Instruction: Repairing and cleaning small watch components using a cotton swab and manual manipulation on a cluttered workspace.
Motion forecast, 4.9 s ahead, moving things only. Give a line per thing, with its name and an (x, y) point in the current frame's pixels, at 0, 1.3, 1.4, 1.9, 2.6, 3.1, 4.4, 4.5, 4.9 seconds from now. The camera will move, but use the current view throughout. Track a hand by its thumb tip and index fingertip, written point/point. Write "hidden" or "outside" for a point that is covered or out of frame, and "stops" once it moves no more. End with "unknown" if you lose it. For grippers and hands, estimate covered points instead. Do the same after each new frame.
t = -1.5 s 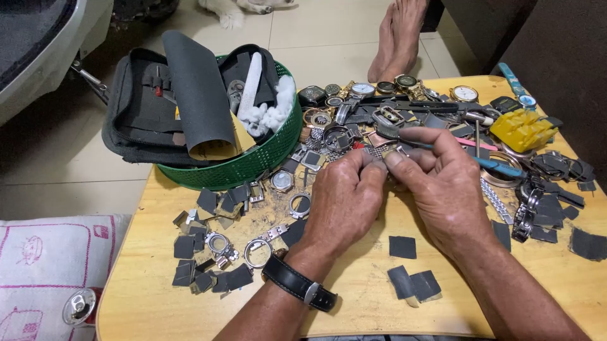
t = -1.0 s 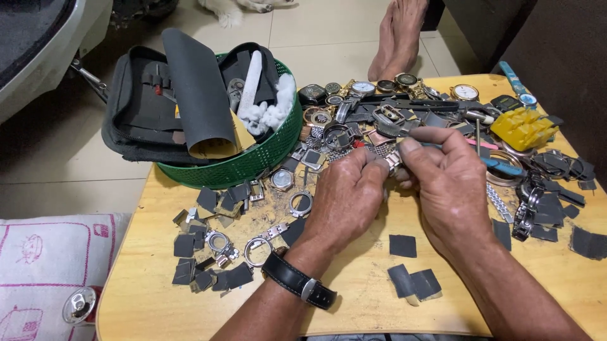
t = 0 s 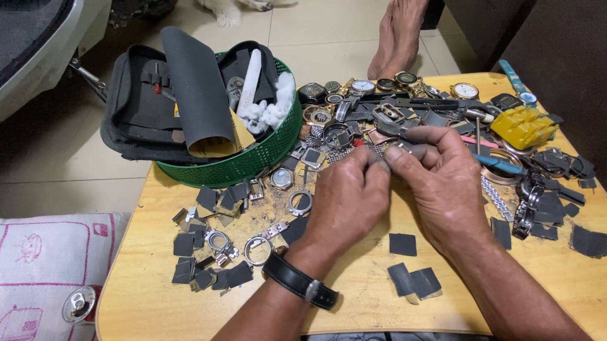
metal link-bracelet watch: (388, 163) (383, 177) (381, 176) (382, 177) (379, 176) (374, 173) (381, 165) (385, 168) (382, 156)
left hand: (381, 170)/(384, 182) (385, 182)/(385, 178) (380, 181)/(383, 176) (378, 181)/(381, 180) (378, 178)/(378, 177) (375, 174)/(376, 176) (372, 168)/(378, 181) (374, 171)/(379, 186) (368, 163)/(375, 183)
right hand: (396, 156)/(409, 131) (401, 154)/(406, 141) (396, 158)/(400, 146) (395, 162)/(398, 148) (391, 160)/(393, 152) (390, 166)/(389, 158) (392, 166)/(395, 142) (396, 161)/(399, 146) (387, 170)/(389, 141)

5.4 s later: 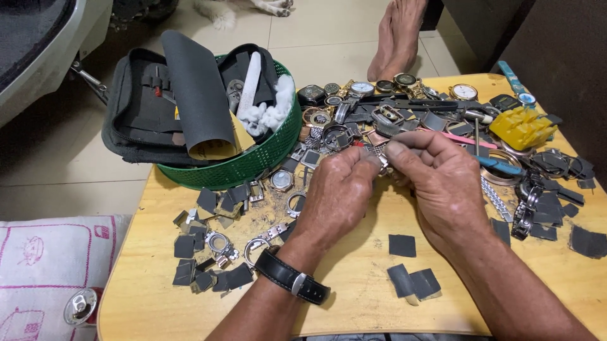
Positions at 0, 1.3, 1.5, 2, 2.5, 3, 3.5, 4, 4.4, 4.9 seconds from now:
metal link-bracelet watch: (383, 165) (387, 167) (388, 166) (384, 168) (383, 166) (378, 165) (379, 167) (385, 167) (381, 171) (381, 179)
right hand: (395, 154)/(396, 140) (398, 154)/(404, 140) (399, 151)/(408, 138) (394, 160)/(402, 139) (394, 160)/(398, 138) (388, 161)/(392, 140) (387, 161)/(397, 134) (397, 150)/(404, 135) (393, 156)/(399, 133) (389, 155)/(386, 141)

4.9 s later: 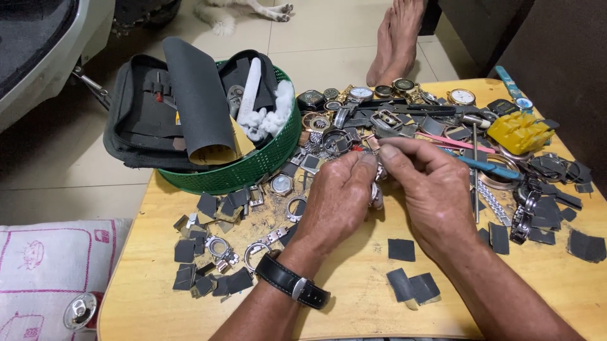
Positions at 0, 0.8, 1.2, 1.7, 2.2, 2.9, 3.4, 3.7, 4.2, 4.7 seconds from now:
left hand: (368, 158)/(375, 186) (365, 160)/(373, 182) (370, 162)/(373, 187) (368, 161)/(375, 181) (363, 164)/(377, 154) (369, 165)/(384, 151) (368, 166)/(382, 155) (372, 165)/(386, 163) (364, 157)/(375, 173) (369, 165)/(378, 175)
right hand: (385, 158)/(382, 145) (383, 161)/(385, 141) (389, 154)/(392, 143) (384, 159)/(396, 136) (379, 168)/(375, 148) (383, 163)/(387, 145) (383, 161)/(386, 150) (387, 153)/(393, 143) (379, 159)/(382, 155) (385, 154)/(389, 146)

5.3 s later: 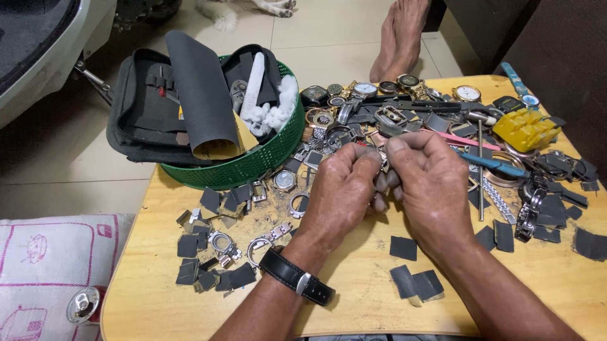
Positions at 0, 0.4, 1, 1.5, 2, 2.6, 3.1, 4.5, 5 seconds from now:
metal link-bracelet watch: (382, 167) (384, 165) (389, 160) (385, 159) (365, 160) (365, 172) (361, 171) (372, 170) (380, 174)
small dark sandpaper piece: (389, 143) (391, 144) (395, 143) (394, 143) (386, 146) (378, 149) (384, 142) (380, 153) (381, 149)
left hand: (378, 157)/(386, 169) (380, 157)/(387, 167) (382, 157)/(384, 162) (378, 158)/(385, 165) (373, 164)/(369, 136) (373, 177)/(358, 127) (374, 172)/(379, 158) (366, 148)/(371, 169) (370, 157)/(376, 165)
right hand: (390, 149)/(390, 145) (393, 148)/(393, 143) (397, 148)/(397, 141) (395, 149)/(396, 142) (395, 150)/(397, 142) (383, 158)/(387, 163) (383, 154)/(385, 160) (387, 164)/(387, 153) (385, 156)/(387, 155)

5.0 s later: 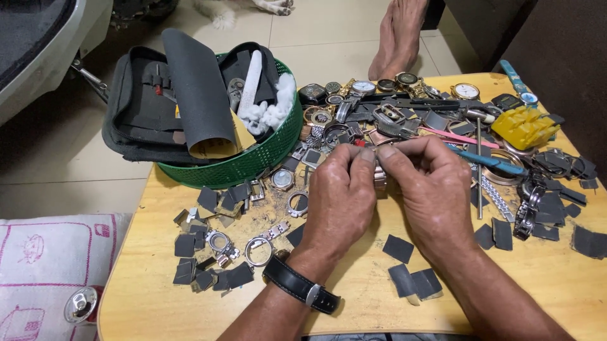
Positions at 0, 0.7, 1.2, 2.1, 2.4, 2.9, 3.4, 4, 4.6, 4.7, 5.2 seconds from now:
metal link-bracelet watch: (378, 173) (377, 175) (376, 176) (374, 174) (373, 175) (376, 175) (380, 178) (386, 182) (388, 176) (381, 180) (364, 158)
left hand: (369, 157)/(375, 165) (369, 159)/(376, 164) (369, 157)/(375, 162) (357, 148)/(372, 160) (357, 148)/(371, 157) (357, 150)/(371, 158) (364, 155)/(378, 164) (371, 150)/(386, 169) (374, 155)/(385, 167) (364, 151)/(378, 164) (348, 145)/(364, 159)
right hand: (384, 156)/(386, 154) (380, 154)/(386, 169) (380, 150)/(384, 168) (377, 148)/(377, 167) (380, 147)/(378, 167) (382, 143)/(379, 163) (382, 143)/(382, 160) (390, 147)/(402, 135) (393, 143)/(407, 130) (384, 153)/(399, 131) (369, 164)/(379, 151)

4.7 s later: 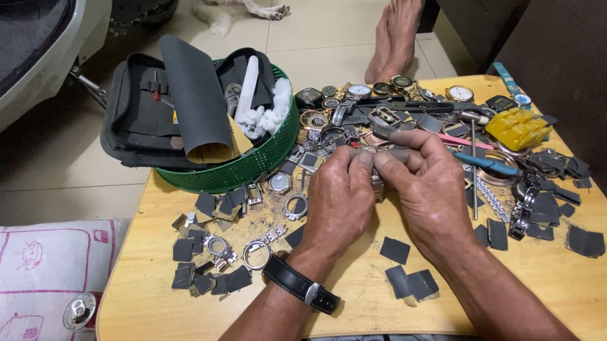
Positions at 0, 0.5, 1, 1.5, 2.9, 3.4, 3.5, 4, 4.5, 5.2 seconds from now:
metal link-bracelet watch: (377, 182) (359, 160) (360, 163) (371, 166) (387, 170) (369, 177) (364, 178) (376, 162) (369, 179) (370, 178)
small dark sandpaper piece: (377, 152) (367, 160) (369, 158) (384, 154) (379, 150) (378, 154) (367, 156) (390, 148) (391, 170) (398, 182)
left hand: (359, 153)/(373, 166) (344, 148)/(360, 161) (339, 145)/(354, 159) (360, 152)/(370, 162) (378, 161)/(375, 180) (386, 187)/(383, 176) (382, 183)/(383, 173) (364, 169)/(371, 157) (359, 176)/(363, 185) (362, 174)/(362, 168)
right hand: (379, 155)/(394, 133) (364, 166)/(375, 153) (372, 165)/(379, 150) (395, 159)/(393, 150) (392, 149)/(392, 142) (384, 144)/(387, 160) (374, 157)/(376, 155) (395, 155)/(396, 156) (391, 175)/(389, 164) (459, 134)/(457, 126)

